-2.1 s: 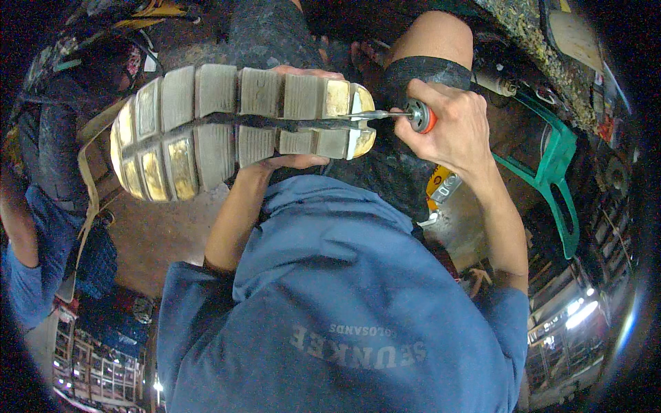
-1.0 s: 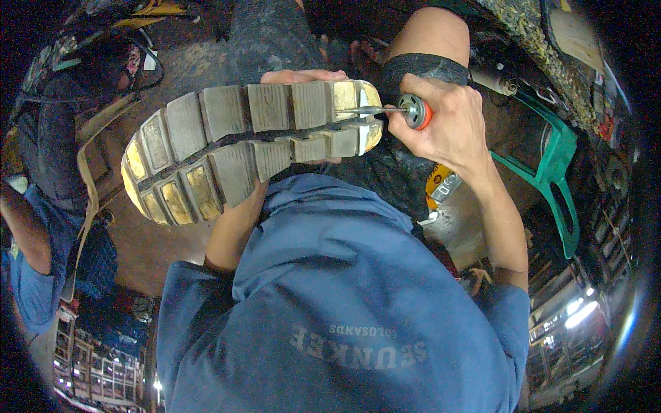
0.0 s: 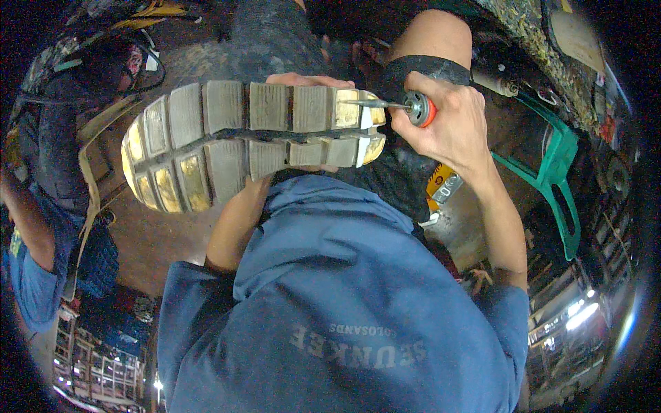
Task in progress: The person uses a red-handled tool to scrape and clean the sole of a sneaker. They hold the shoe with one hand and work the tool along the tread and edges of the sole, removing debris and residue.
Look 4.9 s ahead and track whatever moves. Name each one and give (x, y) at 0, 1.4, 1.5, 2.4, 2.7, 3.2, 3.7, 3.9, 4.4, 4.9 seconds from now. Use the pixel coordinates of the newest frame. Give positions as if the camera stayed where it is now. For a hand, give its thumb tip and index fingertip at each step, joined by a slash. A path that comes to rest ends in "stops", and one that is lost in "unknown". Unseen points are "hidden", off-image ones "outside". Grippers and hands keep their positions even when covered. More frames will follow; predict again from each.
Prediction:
sneaker with grey and yellow sole: (250, 138) (300, 86) (300, 85) (307, 83) (310, 81) (287, 80) (250, 160) (260, 165) (267, 169) (254, 153)
red-handled rotary tool: (417, 108) (412, 120) (412, 123) (415, 125) (413, 126) (413, 118) (428, 101) (422, 99) stops
left hand: (320, 153)/(322, 81) (278, 148)/(337, 72) (276, 146)/(334, 70) (270, 141)/(334, 71) (275, 143)/(338, 71) (287, 145)/(337, 78) (303, 137)/(289, 85) (276, 123)/(284, 96) (298, 121)/(290, 90) (289, 114)/(298, 84)
right hand: (399, 109)/(418, 100) (397, 122)/(413, 106) (397, 124)/(412, 108) (402, 126)/(414, 109) (398, 127)/(412, 111) (398, 119)/(413, 104) (404, 99)/(424, 93) (399, 98)/(419, 90) stops

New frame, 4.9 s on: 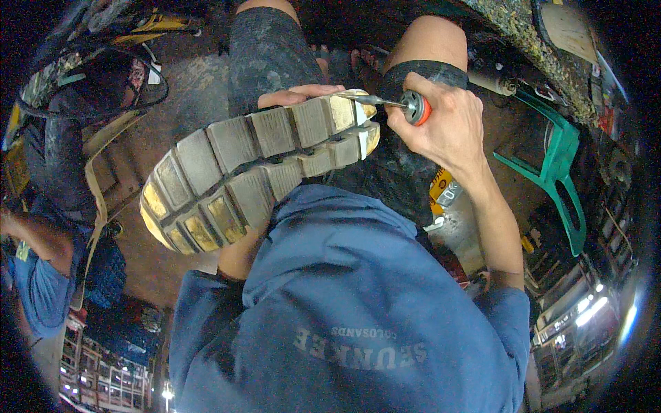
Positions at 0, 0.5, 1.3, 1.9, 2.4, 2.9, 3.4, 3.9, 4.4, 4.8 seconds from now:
sneaker with grey and yellow sole: (256, 166) (252, 156) (252, 143) (253, 144) (257, 149) (266, 164) (300, 144) (293, 144) (304, 145) (306, 150)
red-handled rotary tool: (414, 107) (414, 110) (411, 115) (414, 111) (415, 109) (426, 104) (408, 112) (401, 116) stops
left hand: (288, 127)/(296, 98) (303, 150)/(305, 98) (325, 180)/(313, 93) (319, 182)/(308, 95) (312, 168)/(316, 96) (326, 131)/(300, 67) (354, 88)/(273, 80) (357, 92)/(271, 91) (353, 99)/(280, 94) (352, 107)/(285, 89)
right hand: (393, 106)/(412, 97) (393, 108)/(412, 101) (396, 116)/(413, 106) (396, 112)/(411, 102) (394, 110)/(410, 101) (388, 111)/(421, 101) (360, 126)/(370, 70) (356, 131)/(369, 77) (350, 131)/(371, 93) (353, 131)/(380, 103)

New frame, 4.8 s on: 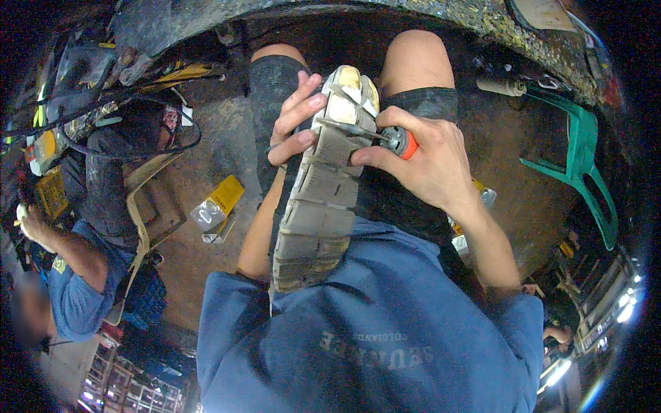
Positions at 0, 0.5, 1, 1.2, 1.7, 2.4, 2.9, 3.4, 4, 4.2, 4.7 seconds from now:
sneaker with grey and yellow sole: (320, 181) (315, 178) (323, 179) (324, 178) (322, 179) (325, 181) (323, 180) (322, 181) (243, 130) (243, 134) (255, 134)
red-handled rotary tool: (398, 141) (411, 132) (412, 131) (411, 131) (407, 128) (407, 128) (406, 127) (408, 124) (426, 111) (428, 109) (425, 103)
left hand: (358, 138)/(294, 130) (359, 134)/(296, 133) (354, 128)/(296, 131) (356, 132)/(301, 132) (358, 135)/(297, 132) (357, 137)/(298, 131) (356, 133)/(293, 130) (364, 129)/(303, 130) (306, 146)/(291, 75) (298, 159)/(289, 85) (308, 172)/(307, 95)
right hand: (360, 160)/(382, 130) (374, 142)/(400, 127) (375, 143)/(401, 125) (373, 143)/(397, 125) (367, 140)/(385, 115) (360, 140)/(382, 114) (366, 138)/(384, 116) (367, 132)/(387, 116) (428, 50)/(410, 83) (437, 47)/(415, 78) (430, 42)/(413, 74)

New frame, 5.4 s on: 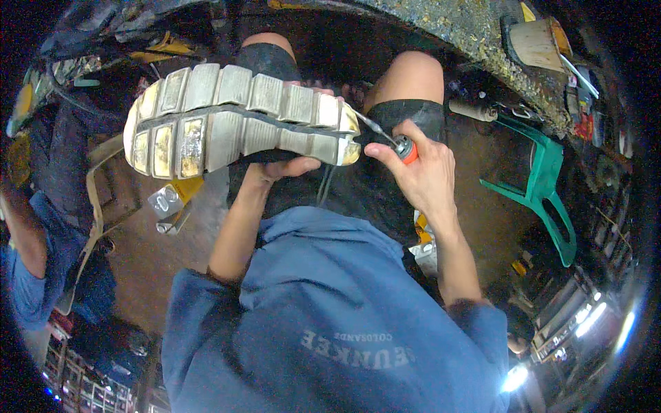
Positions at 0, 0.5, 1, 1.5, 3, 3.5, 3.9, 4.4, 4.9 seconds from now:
sneaker with grey and yellow sole: (238, 119) (251, 165) (243, 118) (246, 109) (255, 102) (255, 101) (256, 101) (254, 103) (253, 106)
red-handled rotary tool: (404, 149) (400, 144) (398, 144) (396, 145) (392, 153) (391, 152) (392, 149) (396, 143) (397, 143)
left hand: (302, 161)/(319, 93) (291, 130)/(323, 89) (334, 173)/(337, 105) (319, 175)/(321, 96) (310, 173)/(326, 101) (314, 173)/(331, 103) (310, 174)/(335, 105) (310, 175)/(320, 97) (302, 151)/(321, 99)
right hand: (367, 149)/(398, 141) (364, 143)/(399, 138) (362, 147)/(398, 140) (360, 149)/(393, 138) (356, 163)/(385, 146) (355, 164)/(384, 145) (354, 158)/(382, 141) (357, 148)/(386, 136) (358, 147)/(386, 138)

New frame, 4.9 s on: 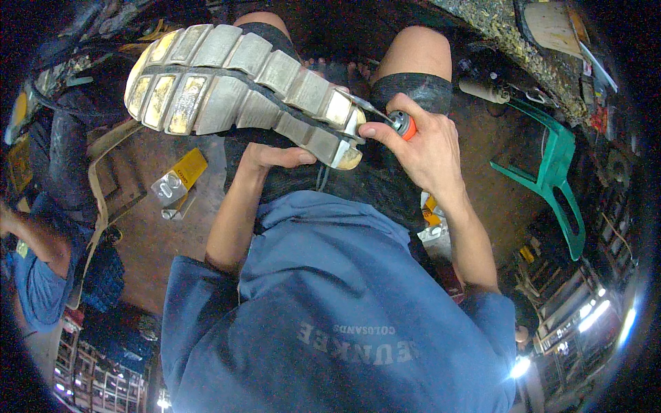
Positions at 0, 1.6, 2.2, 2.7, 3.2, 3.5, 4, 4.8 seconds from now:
sneaker with grey and yellow sole: (243, 90) (274, 71) (278, 63) (304, 72) (309, 76) (311, 79) (310, 80) (304, 76)
red-handled rotary tool: (401, 125) (418, 133) (416, 149) (412, 152) (409, 153) (406, 154) (402, 154) (398, 148)
left hand: (297, 135)/(317, 78) (246, 84)/(296, 63) (254, 95)/(313, 54) (257, 81)/(312, 49) (263, 83)/(320, 52) (267, 86)/(321, 53) (270, 88)/(324, 54) (275, 96)/(322, 58)
right hand: (358, 130)/(390, 119) (377, 136)/(405, 120) (376, 153)/(409, 135) (375, 159)/(410, 140) (371, 161)/(407, 139) (368, 164)/(404, 140) (361, 166)/(399, 140) (356, 157)/(394, 134)

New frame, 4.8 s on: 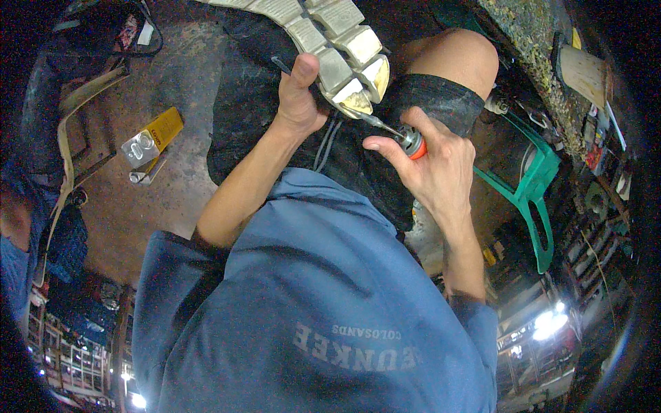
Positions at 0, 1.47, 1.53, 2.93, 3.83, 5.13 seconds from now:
sneaker with grey and yellow sole: (325, 43) (303, 39) (303, 39) (310, 42) (305, 38) (280, 15)
red-handled rotary tool: (411, 142) (412, 138) (412, 138) (408, 142) (418, 132) (439, 127)
left hand: (294, 58)/(345, 30) (277, 70)/(342, 29) (277, 69)/(342, 29) (281, 66)/(344, 32) (282, 70)/(341, 33) (272, 49)/(326, 22)
right hand: (365, 143)/(407, 126) (366, 136)/(408, 126) (365, 137)/(407, 126) (362, 148)/(402, 129) (369, 131)/(408, 121) (427, 95)/(422, 105)

